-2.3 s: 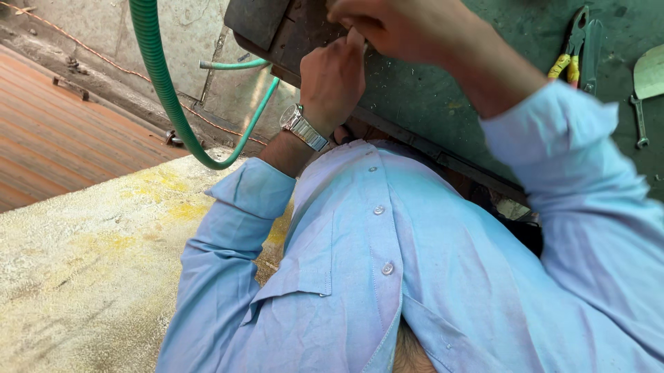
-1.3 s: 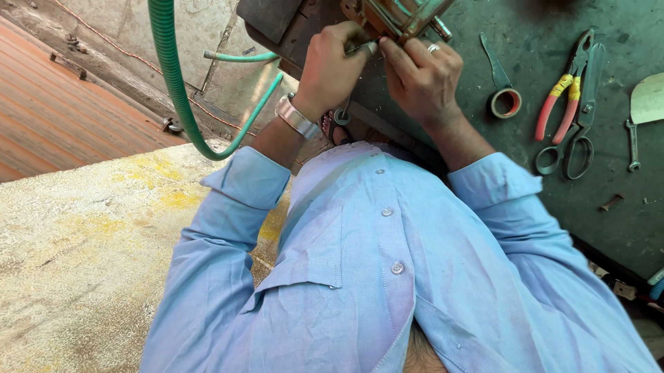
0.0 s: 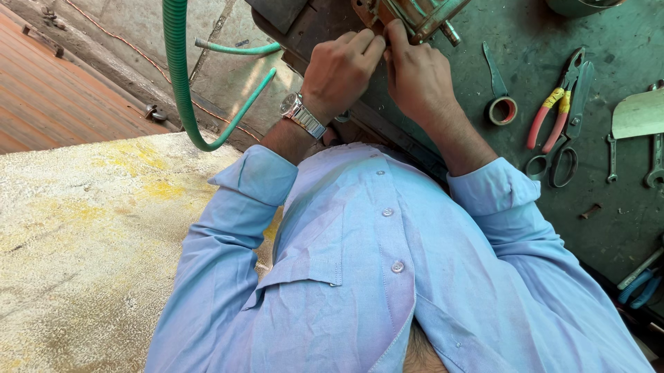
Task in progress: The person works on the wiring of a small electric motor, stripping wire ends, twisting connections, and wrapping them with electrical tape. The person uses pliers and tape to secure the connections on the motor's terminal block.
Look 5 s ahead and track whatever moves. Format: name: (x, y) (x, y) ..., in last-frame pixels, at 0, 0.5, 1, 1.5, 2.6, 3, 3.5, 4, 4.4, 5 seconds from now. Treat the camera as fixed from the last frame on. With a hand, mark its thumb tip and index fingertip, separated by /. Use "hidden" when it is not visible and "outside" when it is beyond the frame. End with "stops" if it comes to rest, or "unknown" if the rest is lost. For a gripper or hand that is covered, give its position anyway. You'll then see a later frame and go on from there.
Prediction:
white cylindrical capacitor: (345, 114) (345, 114) hidden hidden (307, 59) (306, 45) (388, 73) (396, 35) outside outside
red and yellow motor wires: hidden hidden hidden (367, 55) (362, 11) outside outside (352, 6) stops
left hand: (376, 55)/(378, 45) (382, 36)/(382, 35) (376, 48)/(376, 42) (379, 99)/(377, 84) (343, 22)/(342, 31) outside/(344, 12) outside/(343, 10) (339, 14)/(343, 12) (338, 16)/(340, 16) (328, 5)/(335, 12)
right hand: (389, 54)/(392, 35) (391, 49)/(401, 23) (398, 41)/(394, 26) (384, 72)/(383, 76) (361, 32)/(357, 35) (360, 32)/(362, 25) (374, 59)/(384, 64) (361, 93)/(377, 44) (382, 41)/(382, 27) (356, 27)/(353, 27)

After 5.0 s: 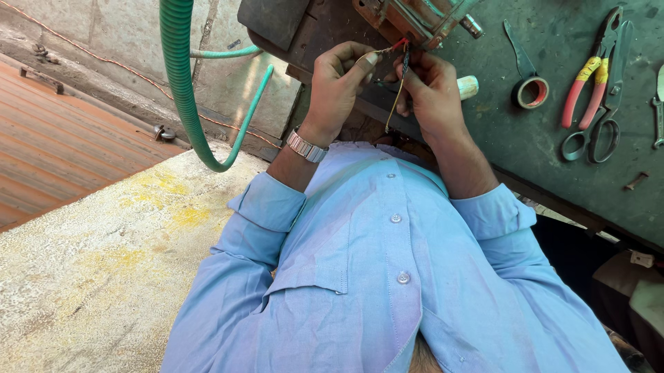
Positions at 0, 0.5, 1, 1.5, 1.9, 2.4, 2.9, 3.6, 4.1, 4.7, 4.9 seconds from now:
black electrical tape roll: (531, 92) (531, 92) (531, 92) (531, 92) (531, 92) (531, 92) (516, 90) (389, 86) (386, 76) (385, 67) (385, 68)
red and yellow motor wires: (394, 50) (397, 50) (398, 53) (398, 49) (402, 57) (392, 47) (385, 46) (385, 50) (393, 44) (404, 40) (404, 41)
left hand: (374, 56)/(380, 59) (388, 60)/(385, 41) (393, 60)/(388, 56) (390, 61)/(382, 52) (376, 72)/(375, 60) (367, 55)/(372, 58) (364, 55)/(366, 59) (368, 58)/(371, 61) (375, 58)/(375, 56) (384, 59)/(379, 42) (383, 56)/(381, 39)
right hand: (400, 67)/(396, 66) (400, 68)/(396, 64) (397, 70)/(394, 67) (397, 72)/(391, 65) (396, 72)/(391, 66) (395, 73)/(391, 68) (488, 97)/(498, 82) (387, 104)/(394, 85) (389, 86)/(396, 70) (396, 75)/(390, 65) (397, 77)/(391, 66)

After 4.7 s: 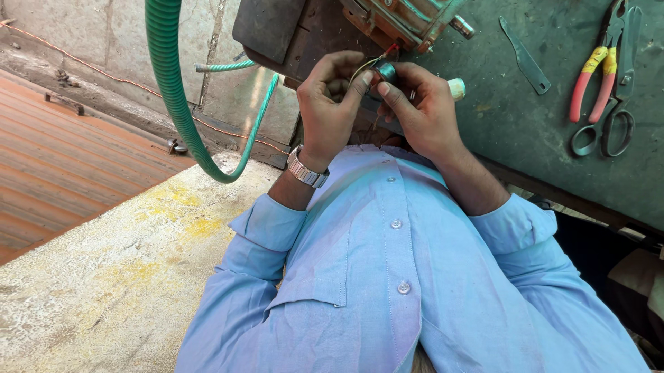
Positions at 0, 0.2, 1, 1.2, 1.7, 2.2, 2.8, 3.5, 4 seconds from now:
black electrical tape roll: (382, 75) (384, 76) (388, 79) (392, 81) (403, 86) (399, 94) (394, 104) (387, 113) (388, 112)
left hand: (368, 73)/(363, 57) (367, 71)/(365, 54) (366, 65)/(368, 57) (367, 67)/(369, 59) (372, 81)/(377, 52) (377, 94)/(378, 81) (357, 99)/(356, 94) (353, 89)/(356, 89) (364, 94)/(357, 93)
right hand: (381, 88)/(376, 78) (382, 90)/(377, 79) (394, 101)/(397, 75) (400, 101)/(419, 73) (401, 103)/(410, 88) (393, 109)/(399, 91) (379, 128)/(379, 99) (389, 125)/(395, 108) (385, 125)/(394, 107)

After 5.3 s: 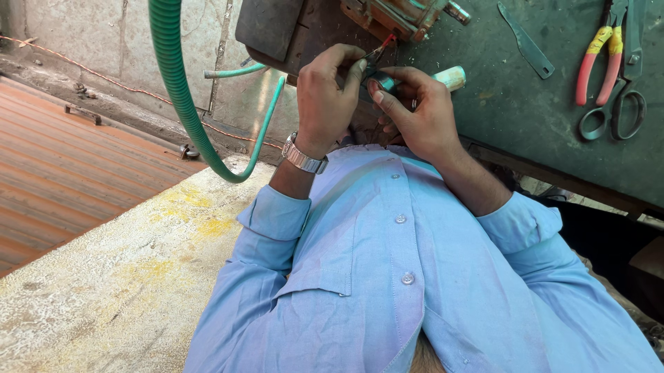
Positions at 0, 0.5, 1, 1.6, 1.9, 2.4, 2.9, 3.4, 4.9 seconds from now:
black electrical tape roll: (382, 84) (383, 78) (384, 79) (390, 54) (371, 33) (368, 32) (383, 59) (379, 56) (371, 59)
red and yellow motor wires: (380, 50) (382, 50) (382, 51) (369, 64) (374, 62) (386, 58) (391, 46) (378, 40) (364, 37)
left hand: (362, 61)/(361, 54) (365, 56)/(364, 50) (366, 57)/(371, 53) (367, 59)/(370, 52) (371, 69)/(366, 59) (372, 73)/(377, 46) (374, 56)/(373, 48) (367, 41)/(367, 41) (356, 39)/(360, 41)
right hand: (376, 95)/(378, 78) (379, 91)/(380, 69) (380, 91)/(381, 71) (399, 78)/(407, 34) (395, 70)/(376, 0) (398, 64)/(365, 5) (389, 73)/(397, 55) (378, 73)/(392, 53) (382, 73)/(378, 66)

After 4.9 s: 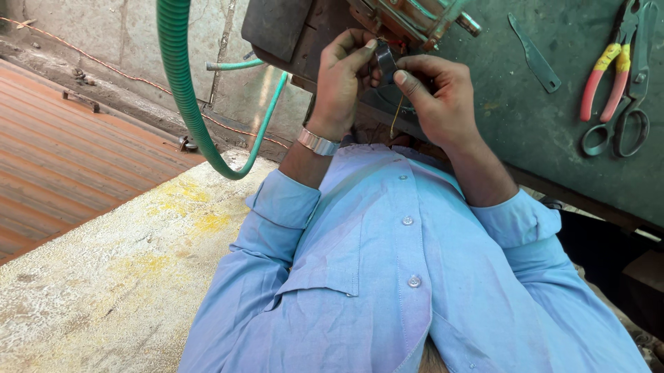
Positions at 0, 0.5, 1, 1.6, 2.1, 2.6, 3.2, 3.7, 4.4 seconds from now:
black electrical tape roll: (385, 63) (384, 70) (386, 67) (400, 68) (385, 25) (365, 29) (374, 69) (381, 96) (383, 85)
red and yellow motor wires: (380, 41) (378, 45) (382, 45) (390, 50) (396, 48) (374, 63) (402, 49) (397, 73) (380, 59)
left hand: (370, 42)/(374, 44) (368, 44)/(374, 47) (368, 45)/(373, 51) (376, 53)/(381, 55) (379, 63)/(376, 57) (378, 61)/(376, 45) (387, 55)/(387, 44) (385, 67)/(384, 55) (371, 54)/(372, 50)
right hand: (396, 78)/(392, 70) (387, 93)/(392, 79) (392, 90)/(392, 82) (403, 81)/(407, 74) (424, 63)/(407, 25) (396, 66)/(372, 4) (390, 79)/(400, 75) (390, 89)/(390, 78) (380, 110)/(394, 85)

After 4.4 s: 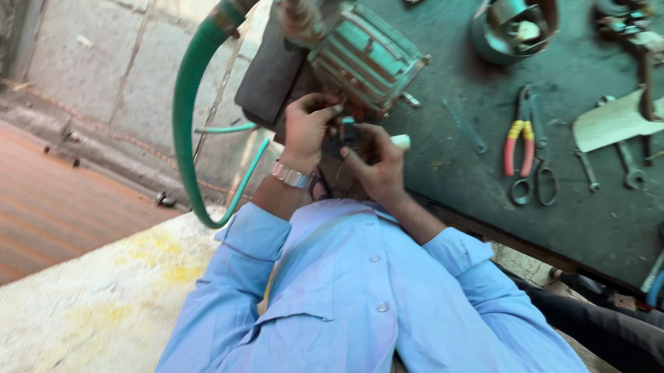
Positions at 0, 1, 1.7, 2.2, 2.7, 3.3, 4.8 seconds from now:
black electrical tape roll: (348, 132) (361, 119) (332, 102) (337, 111) (342, 119) (340, 121) (350, 136)
red and yellow motor wires: (345, 112) (341, 125) (346, 115) (349, 110) (347, 112) hidden (345, 119)
left hand: (338, 108)/(339, 105) (339, 124)/(336, 116) (341, 125)/(340, 108) (338, 109)/(340, 100) (338, 106)/(338, 100) (338, 101)/(339, 101) (337, 123)/(335, 117)
right hand: (345, 152)/(357, 133) (370, 143)/(373, 133) (355, 127)/(351, 113) (344, 134)/(355, 128) (343, 136)/(347, 126) (335, 138)/(353, 129) (355, 148)/(353, 142)

